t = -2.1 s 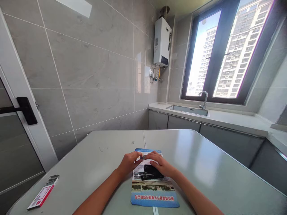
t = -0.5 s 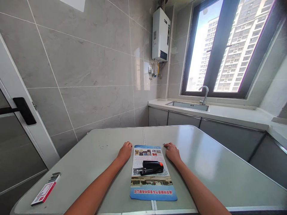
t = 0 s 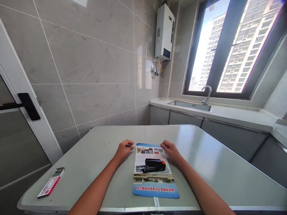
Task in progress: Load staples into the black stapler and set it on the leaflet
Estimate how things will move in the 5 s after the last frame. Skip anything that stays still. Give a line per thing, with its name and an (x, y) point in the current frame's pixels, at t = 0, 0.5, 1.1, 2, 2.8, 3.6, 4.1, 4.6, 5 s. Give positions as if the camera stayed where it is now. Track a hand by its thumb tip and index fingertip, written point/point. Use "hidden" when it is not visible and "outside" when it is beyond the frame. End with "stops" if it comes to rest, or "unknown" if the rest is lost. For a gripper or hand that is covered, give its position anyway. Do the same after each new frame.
black stapler: (154, 165) (153, 163) (152, 162) (152, 153) (153, 152) (151, 155) (169, 140) (166, 144) (167, 146)
strip of staples: (131, 146) (135, 151) (139, 155) (142, 154) hidden hidden hidden hidden hidden
left hand: (133, 146)/(133, 146) (141, 153)/(140, 151) (143, 157)/(143, 156) (144, 156)/(144, 155) (142, 157)/(144, 156) (142, 156)/(142, 154) (143, 158)/(146, 152) stops
right hand: (162, 144)/(162, 148) (156, 167)/(153, 161) (156, 164)/(153, 158) (154, 157)/(154, 152) (156, 154)/(155, 149) (152, 158)/(152, 153) (169, 143)/(171, 140) (168, 148)/(165, 140) (170, 149)/(165, 143)

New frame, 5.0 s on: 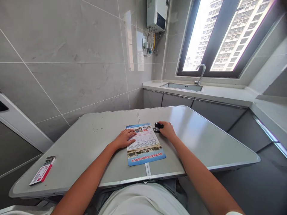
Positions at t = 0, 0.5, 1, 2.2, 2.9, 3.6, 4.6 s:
black stapler: (158, 127) (157, 129) (156, 131) (152, 131) (151, 131) (150, 131) (140, 143)
blue and white leaflet: (143, 143) (142, 143) (139, 144) (141, 147) (141, 147) (140, 148) (142, 151)
right hand: (161, 129)/(156, 124) (159, 132)/(154, 129) (155, 137)/(152, 131) (151, 131)/(147, 129) (151, 132)/(146, 129) (151, 134)/(146, 131) (140, 147)/(138, 141)

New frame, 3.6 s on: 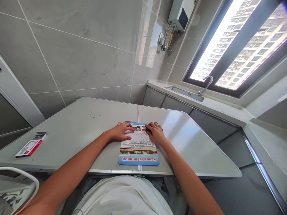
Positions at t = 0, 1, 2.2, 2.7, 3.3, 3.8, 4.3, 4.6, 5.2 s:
black stapler: (148, 128) (137, 137) (141, 137) (142, 138) (142, 138) (142, 138) (142, 138) (140, 138) (140, 137)
strip of staples: hidden (157, 122) (157, 122) (157, 122) (155, 122) (140, 121) (136, 125) (123, 118) (122, 118)
left hand: (132, 138)/(134, 133) (130, 132)/(133, 132) (130, 132)/(133, 131) (130, 132)/(133, 131) (130, 132)/(133, 131) (134, 129)/(136, 127) (135, 127)/(135, 127) (123, 119)/(125, 119) (119, 121)/(123, 116)
right hand: (149, 131)/(145, 127) (137, 141)/(136, 135) (142, 143)/(141, 138) (146, 129)/(148, 134) (156, 127)/(153, 125) (145, 128)/(141, 124) (142, 136)/(136, 128) (145, 146)/(141, 135) (142, 140)/(140, 135)

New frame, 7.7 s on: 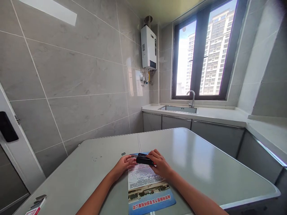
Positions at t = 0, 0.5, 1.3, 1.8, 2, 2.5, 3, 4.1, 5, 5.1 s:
black stapler: (145, 160) (143, 164) (147, 159) (147, 170) stops
strip of staples: hidden hidden (134, 154) (133, 159) (133, 161) (137, 161) (139, 160) (150, 147) (156, 148) (156, 147)
left hand: (134, 158)/(136, 157) (134, 161)/(137, 160) (131, 157)/(132, 157) (132, 159)/(134, 156) (134, 159)/(136, 159) (136, 161)/(139, 160) (137, 163)/(140, 162) (125, 155)/(127, 155) (123, 157)/(126, 158) (125, 155)/(127, 156)
right hand: (151, 163)/(145, 159) (149, 166)/(142, 165) (151, 162)/(149, 158) (148, 176)/(147, 166) (148, 179)/(148, 170) (145, 177)/(138, 165) (145, 176)/(138, 165) (151, 155)/(149, 150) (154, 156)/(155, 151) (154, 155)/(155, 150)

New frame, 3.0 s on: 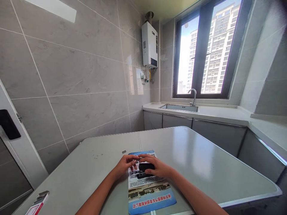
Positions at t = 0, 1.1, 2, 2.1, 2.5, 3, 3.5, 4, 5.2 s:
black stapler: (146, 170) (146, 170) (146, 170) (146, 170) (146, 170) (146, 170) (149, 158) (148, 161) (150, 159)
strip of staples: (124, 152) (124, 152) (126, 153) (127, 153) (127, 153) (129, 154) (133, 156) (137, 159) hidden
strip of staples: (139, 158) (150, 146) (157, 146) stops
left hand: (137, 161)/(140, 160) (125, 153)/(127, 153) (124, 155)/(127, 156) (125, 153)/(128, 154) (128, 154)/(130, 153) (131, 155)/(132, 154) (135, 156)/(135, 155) (138, 164)/(139, 162) (136, 163)/(139, 161)
right hand: (145, 174)/(139, 163) (151, 153)/(150, 148) (154, 154)/(155, 149) (154, 153)/(155, 148) (158, 151)/(157, 150) (151, 152)/(150, 154) (149, 161)/(147, 155) (148, 165)/(147, 158) (149, 162)/(148, 156)

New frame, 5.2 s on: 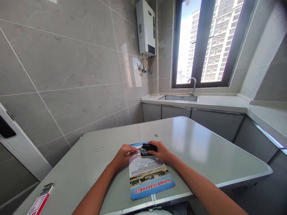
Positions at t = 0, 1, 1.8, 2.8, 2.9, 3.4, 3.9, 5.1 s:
black stapler: (149, 149) (140, 156) (165, 153) (161, 154) (161, 155) (164, 157) (150, 160) (159, 142)
blue and white leaflet: (148, 170) (148, 170) (173, 165) (171, 167) (170, 167) (172, 167) (158, 168) (138, 164)
left hand: (136, 153)/(139, 152) (128, 145)/(129, 147) (128, 149)/(131, 151) (137, 152)/(140, 148) (141, 155)/(144, 149) (147, 159)/(149, 150) (142, 150)/(140, 143) (127, 145)/(128, 148)
right hand: (148, 152)/(147, 147) (140, 160)/(139, 154) (169, 141)/(168, 144) (162, 161)/(157, 152) (164, 162)/(158, 155) (168, 163)/(161, 157) (151, 167)/(147, 160) (159, 146)/(159, 142)

